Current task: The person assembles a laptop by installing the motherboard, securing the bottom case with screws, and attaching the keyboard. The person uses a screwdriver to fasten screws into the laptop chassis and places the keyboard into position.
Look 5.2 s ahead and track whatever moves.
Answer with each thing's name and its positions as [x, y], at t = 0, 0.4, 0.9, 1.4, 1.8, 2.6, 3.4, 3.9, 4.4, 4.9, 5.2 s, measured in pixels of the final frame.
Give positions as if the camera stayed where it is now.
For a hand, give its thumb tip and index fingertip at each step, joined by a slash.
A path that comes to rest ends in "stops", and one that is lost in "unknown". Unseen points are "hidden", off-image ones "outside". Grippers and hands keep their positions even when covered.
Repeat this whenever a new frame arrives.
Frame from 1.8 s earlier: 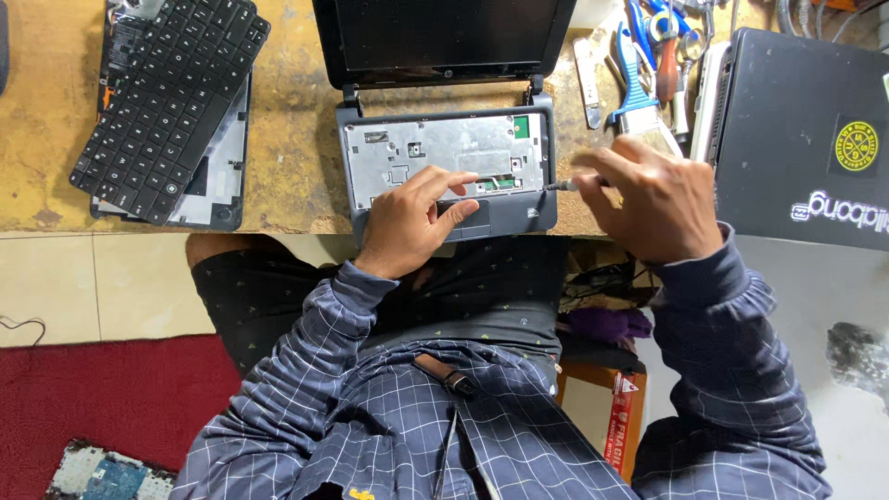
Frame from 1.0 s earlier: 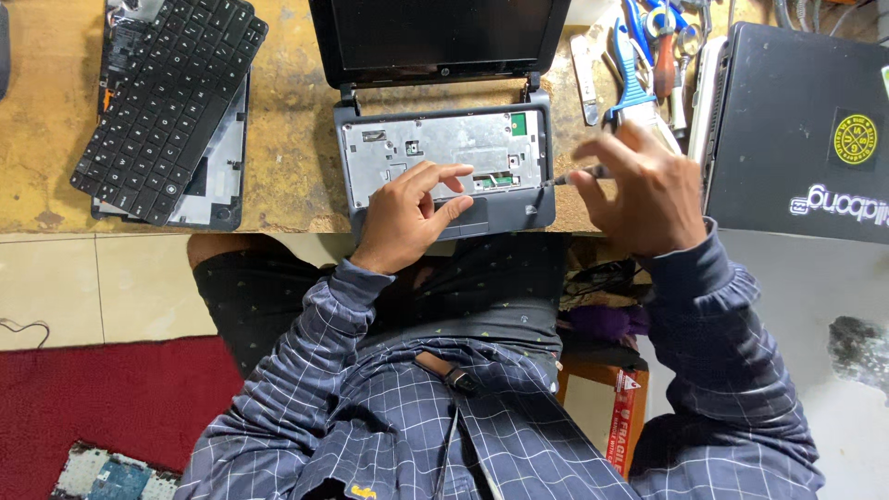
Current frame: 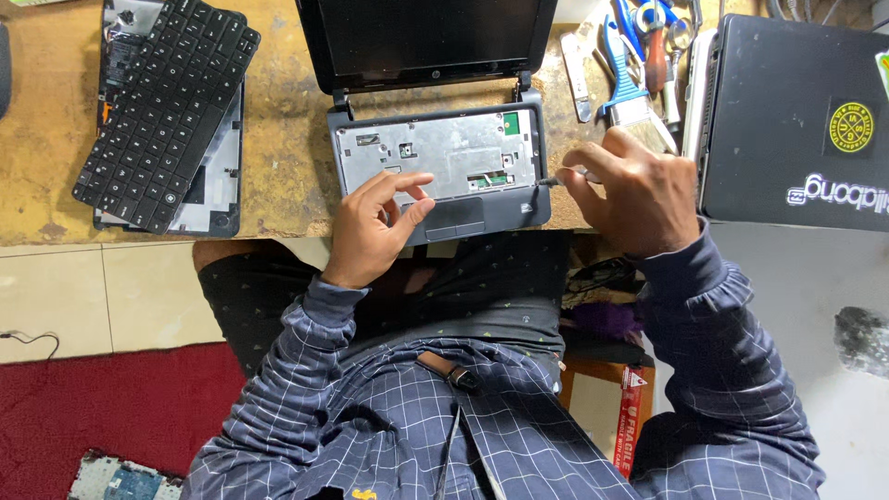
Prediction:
silver precision screwdriver: [564, 178] [572, 176] [516, 160] [520, 165] [521, 165] [523, 161] [513, 190] [549, 105] [526, 100] [517, 96] [522, 92]
left hand: [432, 201]/[431, 178] [435, 200]/[434, 179] [411, 189]/[414, 178] [218, 178]/[213, 169] [228, 176]/[226, 170] [302, 149]/[313, 152] [454, 189]/[447, 184] [461, 192]/[446, 141] [459, 191]/[455, 157] stops
right hand: [571, 167]/[566, 159] [572, 175]/[571, 151] [540, 155]/[541, 152] [543, 162]/[542, 162] [548, 165]/[545, 165] [545, 169]/[547, 163] [523, 194]/[531, 185] [561, 90]/[572, 96] [532, 98]/[544, 100] [519, 74]/[520, 61] [523, 84]/[511, 52]

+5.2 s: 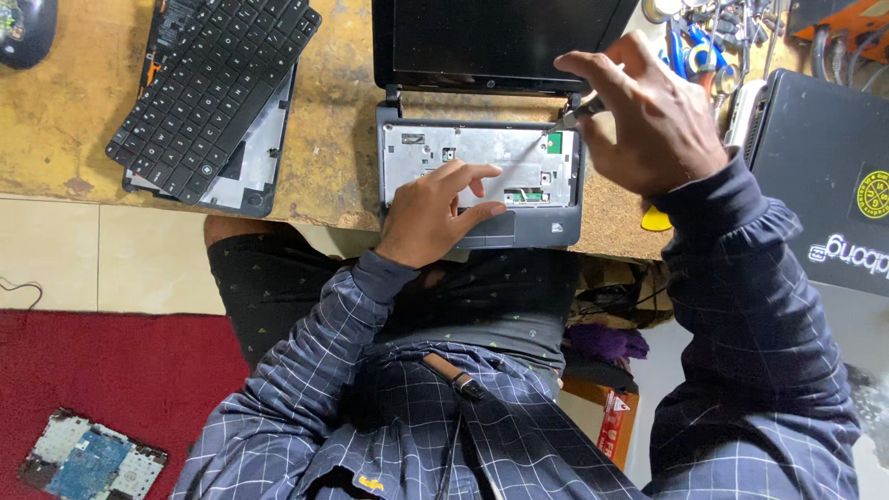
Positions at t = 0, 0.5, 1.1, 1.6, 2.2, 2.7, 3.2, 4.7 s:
silver precision screwdriver: [576, 115] [578, 114] [577, 113] [584, 113] [577, 112] [575, 112] [577, 114] [568, 174]
left hand: [500, 206]/[495, 171] [501, 207]/[497, 173] [501, 206]/[497, 174] [501, 206]/[498, 174] [501, 205]/[496, 175] [501, 204]/[496, 175] [501, 205]/[495, 176] [258, 143]/[262, 146]
right hand: [579, 107]/[572, 74] [577, 103]/[576, 78] [576, 105]/[578, 83] [576, 112]/[574, 81] [576, 107]/[574, 80] [576, 97]/[571, 82] [572, 111]/[569, 83] [589, 186]/[590, 175]

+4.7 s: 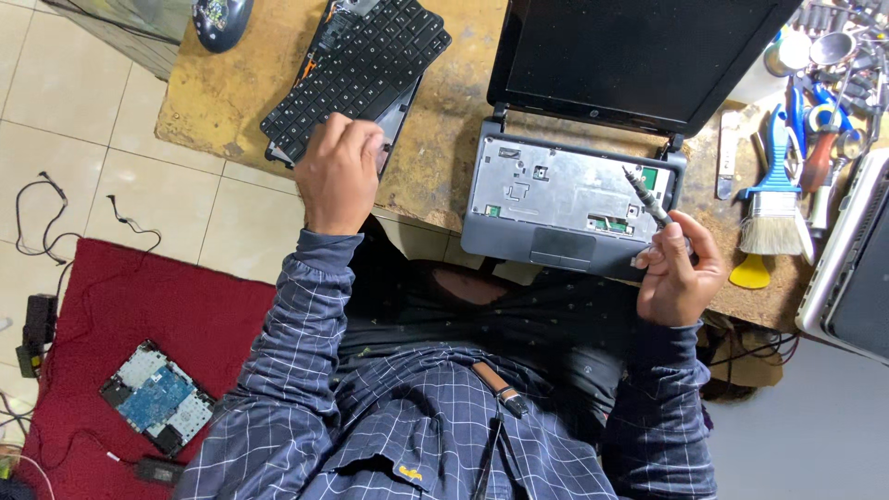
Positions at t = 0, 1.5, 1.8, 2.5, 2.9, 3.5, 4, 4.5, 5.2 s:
silver precision screwdriver: [654, 210] [639, 229] [627, 231] [627, 238] [635, 234] [684, 179] [680, 178] [669, 168] [671, 165]
left hand: [376, 134]/[378, 138] [562, 213]/[560, 206] [561, 208]/[559, 207] [565, 220]/[564, 222] [570, 229]/[569, 198] [568, 215]/[566, 169] [567, 216]/[569, 181] [567, 213]/[570, 185] [565, 206]/[569, 187]
right hand: [675, 225]/[678, 215] [641, 230]/[657, 226] [628, 234]/[642, 231] [633, 239]/[649, 237] [648, 233]/[655, 231] [678, 172]/[700, 177] [673, 172]/[695, 173] [670, 153]/[683, 142] [668, 155]/[682, 143]

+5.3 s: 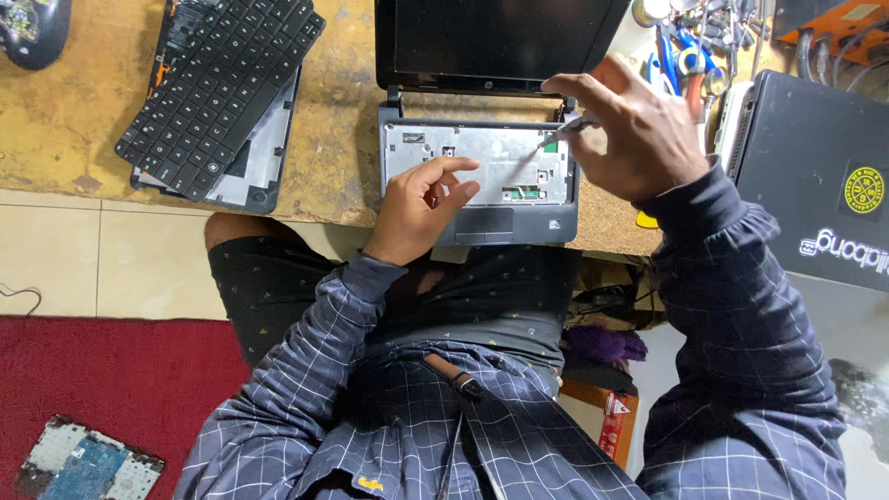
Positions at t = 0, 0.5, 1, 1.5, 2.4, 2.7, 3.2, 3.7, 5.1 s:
silver precision screwdriver: [569, 128] [569, 127] [545, 177] [546, 191] [543, 190] [538, 197] [540, 196] [545, 198] [610, 167]
left hand: [475, 185]/[477, 167] [470, 183]/[474, 168] [406, 165]/[416, 157] [277, 153]/[282, 144] [450, 157]/[455, 172] [489, 180]/[478, 176] [482, 174]/[482, 177] [483, 174]/[484, 182] [479, 172]/[492, 155]
right hand: [566, 121]/[564, 99] [561, 127]/[560, 95] [577, 174]/[572, 175] [574, 182]/[569, 185] [566, 188]/[566, 188] [547, 200]/[557, 192] [550, 201]/[560, 193] [551, 202]/[565, 195] [617, 170]/[624, 161]

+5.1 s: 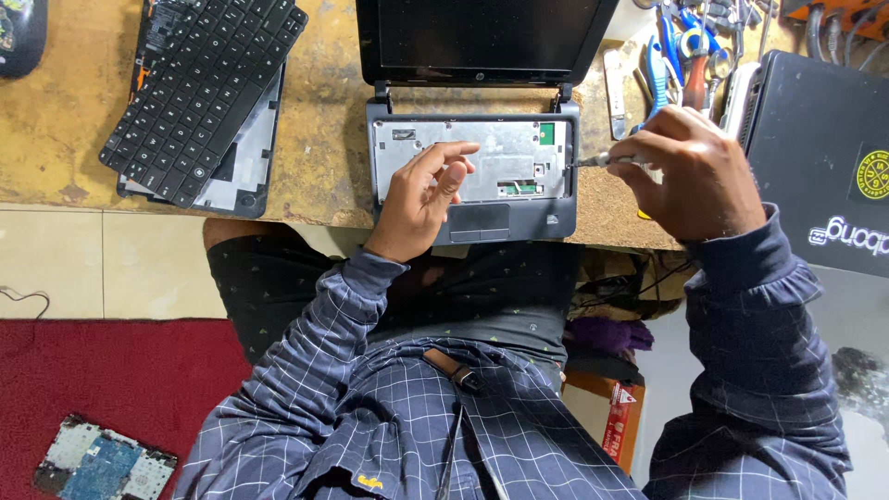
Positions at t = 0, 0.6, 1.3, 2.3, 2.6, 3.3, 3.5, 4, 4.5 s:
silver precision screwdriver: [603, 160] [602, 153] [604, 154] [602, 158] [605, 155] [605, 152] [604, 158] [608, 158] [567, 166]
left hand: [463, 171]/[479, 151] [464, 172]/[481, 156] [467, 176]/[482, 158] [470, 176]/[481, 159] [472, 177]/[483, 160] [473, 179]/[483, 162] [477, 179]/[484, 162] [484, 234]/[486, 206] [446, 242]/[448, 219]
right hand: [611, 162]/[618, 153] [608, 141]/[606, 122] [605, 138]/[613, 121] [608, 141]/[615, 128] [608, 142]/[613, 122] [608, 143]/[612, 120] [599, 146]/[610, 123] [618, 160]/[622, 153] [588, 176]/[587, 168]

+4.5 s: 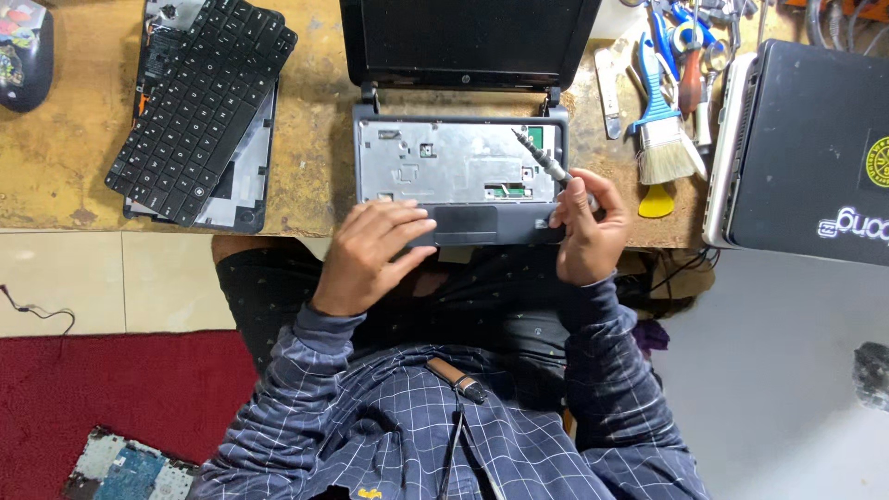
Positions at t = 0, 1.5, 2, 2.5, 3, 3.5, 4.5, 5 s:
silver precision screwdriver: [554, 169] [587, 187] [614, 187] [600, 162] [572, 160] [570, 154] [535, 180] [459, 178]
black laptop keyboard: [201, 108] [402, 141] [487, 173] [475, 167] [464, 169] stops
left hand: [433, 249]/[433, 226] [396, 205]/[363, 121] [460, 225]/[453, 151] [369, 131]/[356, 99] [376, 148]/[382, 115] [386, 149]/[399, 122] [423, 178]/[415, 139] [419, 182]/[418, 140]
right hand: [575, 178]/[575, 170] [567, 205]/[585, 168] [572, 169]/[586, 149] [551, 162]/[580, 167] [528, 172]/[557, 123] [530, 176]/[557, 127] [542, 179]/[547, 147] [471, 167]/[459, 143]

